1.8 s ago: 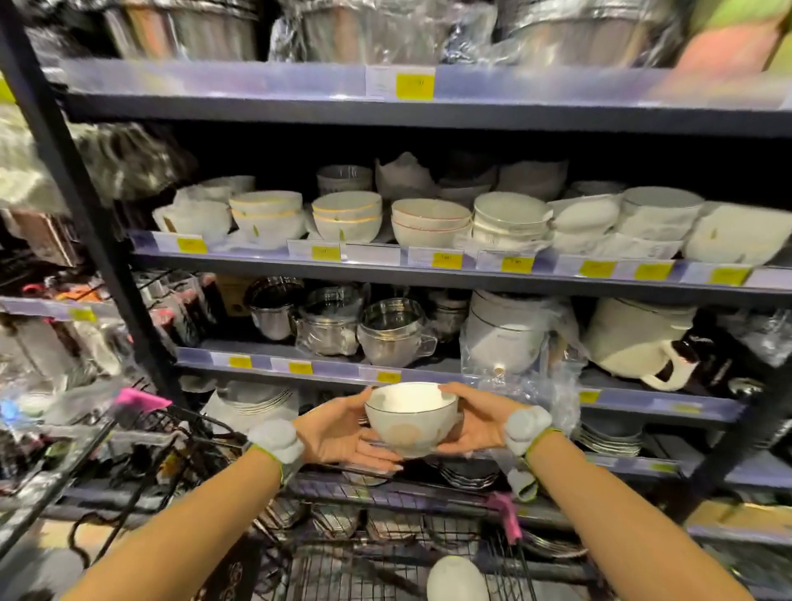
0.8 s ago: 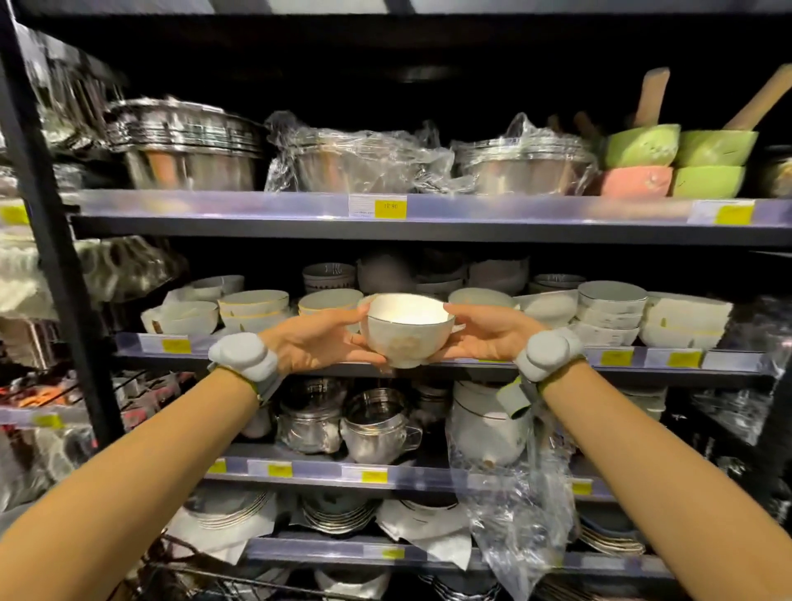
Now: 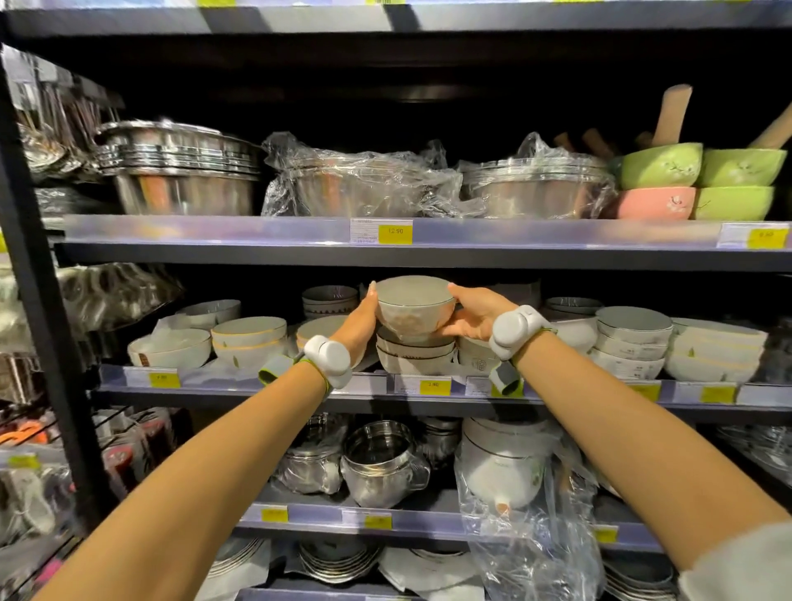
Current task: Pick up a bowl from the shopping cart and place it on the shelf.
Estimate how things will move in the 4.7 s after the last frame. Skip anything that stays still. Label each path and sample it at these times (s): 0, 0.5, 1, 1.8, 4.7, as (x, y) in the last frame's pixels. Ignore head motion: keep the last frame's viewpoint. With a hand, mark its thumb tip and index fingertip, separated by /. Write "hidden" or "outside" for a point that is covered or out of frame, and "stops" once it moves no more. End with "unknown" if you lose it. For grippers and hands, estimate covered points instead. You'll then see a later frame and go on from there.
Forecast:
white bowl with pink flower: (415, 307) (413, 317) (413, 323) (417, 332) hidden
left hand: (382, 284)/(395, 296) (379, 310)/(389, 320) (381, 315)/(393, 325) (386, 333)/(386, 351) outside
right hand: (448, 288)/(434, 291) (447, 308)/(448, 316) (452, 319)/(451, 326) (455, 324)/(461, 328) outside

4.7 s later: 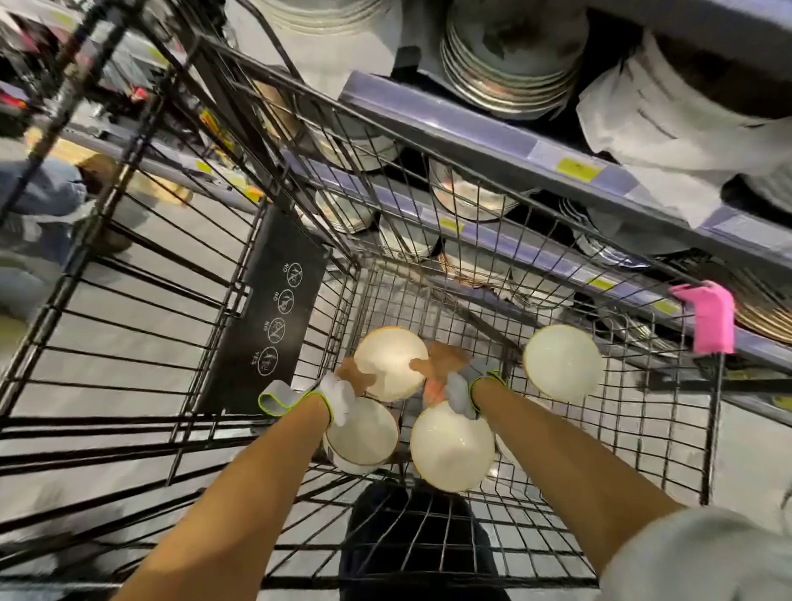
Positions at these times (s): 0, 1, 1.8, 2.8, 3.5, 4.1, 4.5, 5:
yellow-rimmed bowl with leaf: (391, 363) (401, 365) (494, 285) hidden hidden hidden hidden hidden
left hand: (374, 376)/(351, 364) (375, 339)/(382, 364) (463, 181)/(471, 261) unknown
right hand: (409, 362)/(425, 352) (435, 376)/(437, 370) (577, 254)/(521, 274) unknown

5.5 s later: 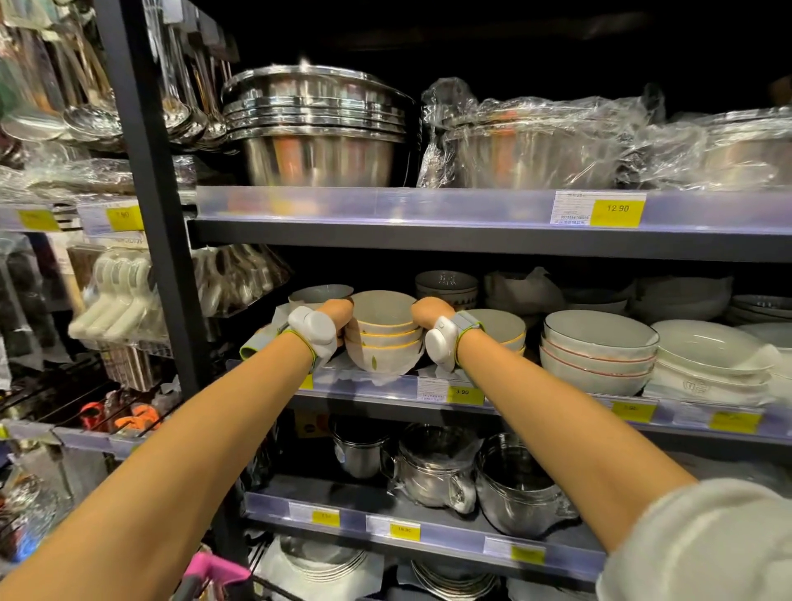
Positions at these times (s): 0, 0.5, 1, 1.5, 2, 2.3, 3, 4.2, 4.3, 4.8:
left hand: (348, 305)/(354, 316) (348, 295)/(359, 318) (363, 353)/(368, 364) (402, 562)/(409, 569) outside outside outside outside outside outside
right hand: (425, 313)/(425, 331) (425, 297)/(436, 304) (457, 361)/(454, 371) (488, 540)/(492, 555) outside outside outside outside outside outside

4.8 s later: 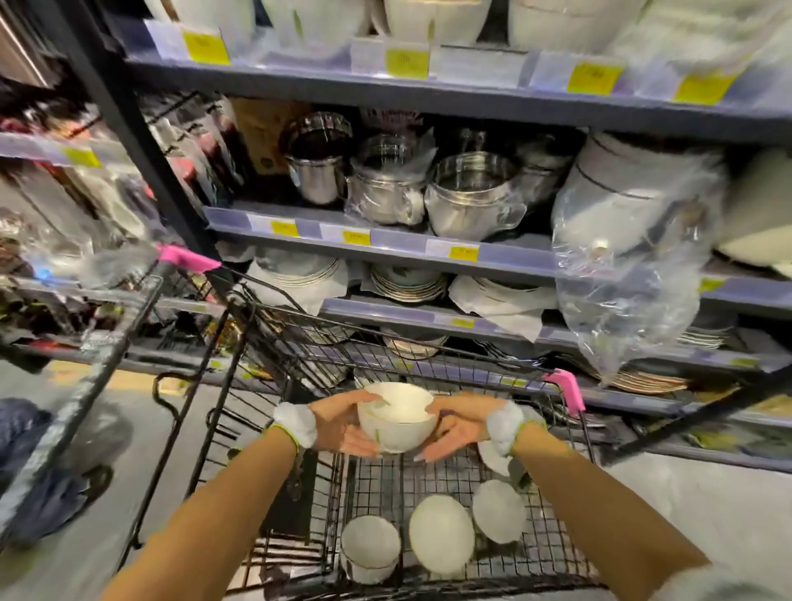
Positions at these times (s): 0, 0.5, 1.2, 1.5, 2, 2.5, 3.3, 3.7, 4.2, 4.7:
yellow-rimmed bowl with leaf: (397, 416) (426, 352) (463, 159) (458, 42) outside outside outside outside outside outside
left hand: (384, 401)/(379, 409) (401, 327)/(409, 345) (417, 105)/(435, 157) outside/(425, 23) outside outside outside outside outside outside
right hand: (421, 413)/(426, 416) (459, 330)/(451, 347) (533, 117)/(492, 144) outside/(495, 13) outside outside outside outside outside outside

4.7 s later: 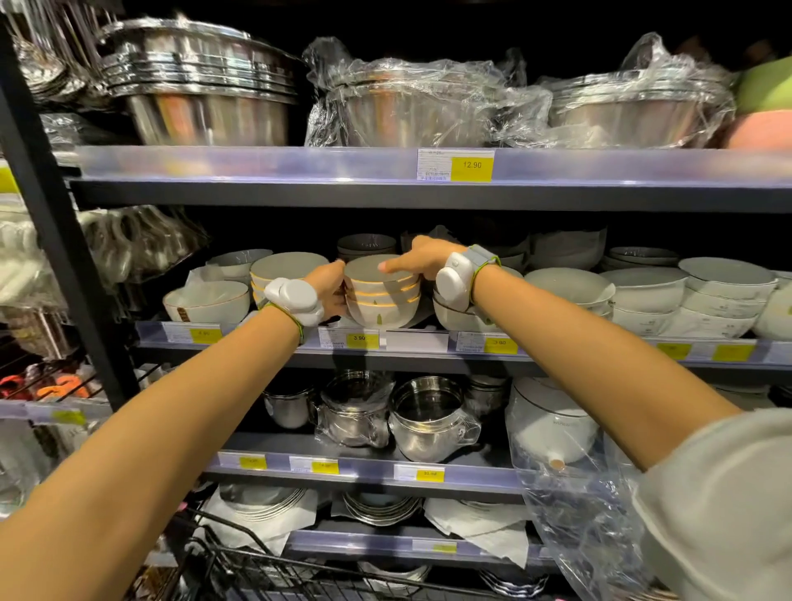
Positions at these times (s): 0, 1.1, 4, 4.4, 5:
left hand: (345, 266)/(358, 282) (350, 505)/(356, 492) outside outside outside
right hand: (378, 265)/(406, 255) (415, 489)/(409, 470) unknown

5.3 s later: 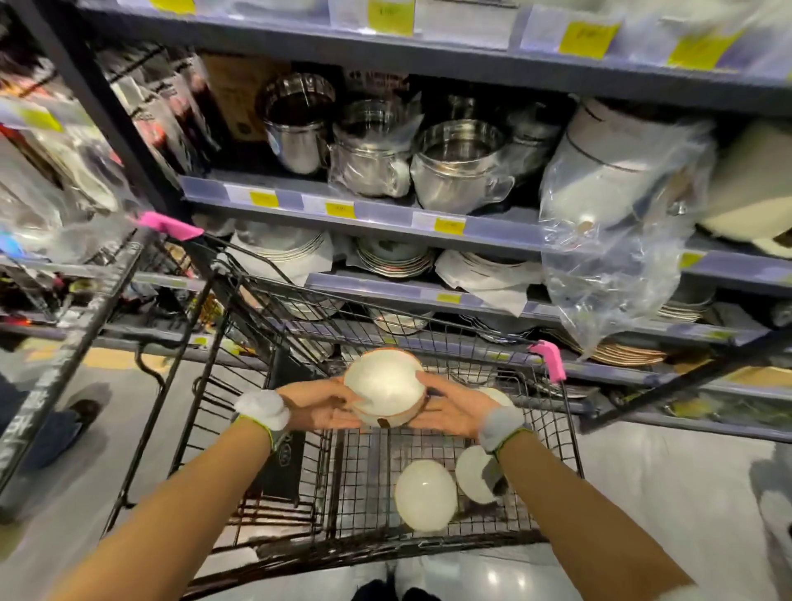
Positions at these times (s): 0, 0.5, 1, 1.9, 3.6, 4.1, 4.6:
brown-rimmed bowl with brown mark: (385, 388) (386, 287) (353, 115) outside outside outside outside
left hand: (366, 404)/(372, 390) (359, 291)/(370, 277) (313, 82)/(325, 115) outside outside outside outside
right hand: (415, 378)/(418, 383) (422, 267)/(413, 278) (407, 78)/(391, 109) outside unknown

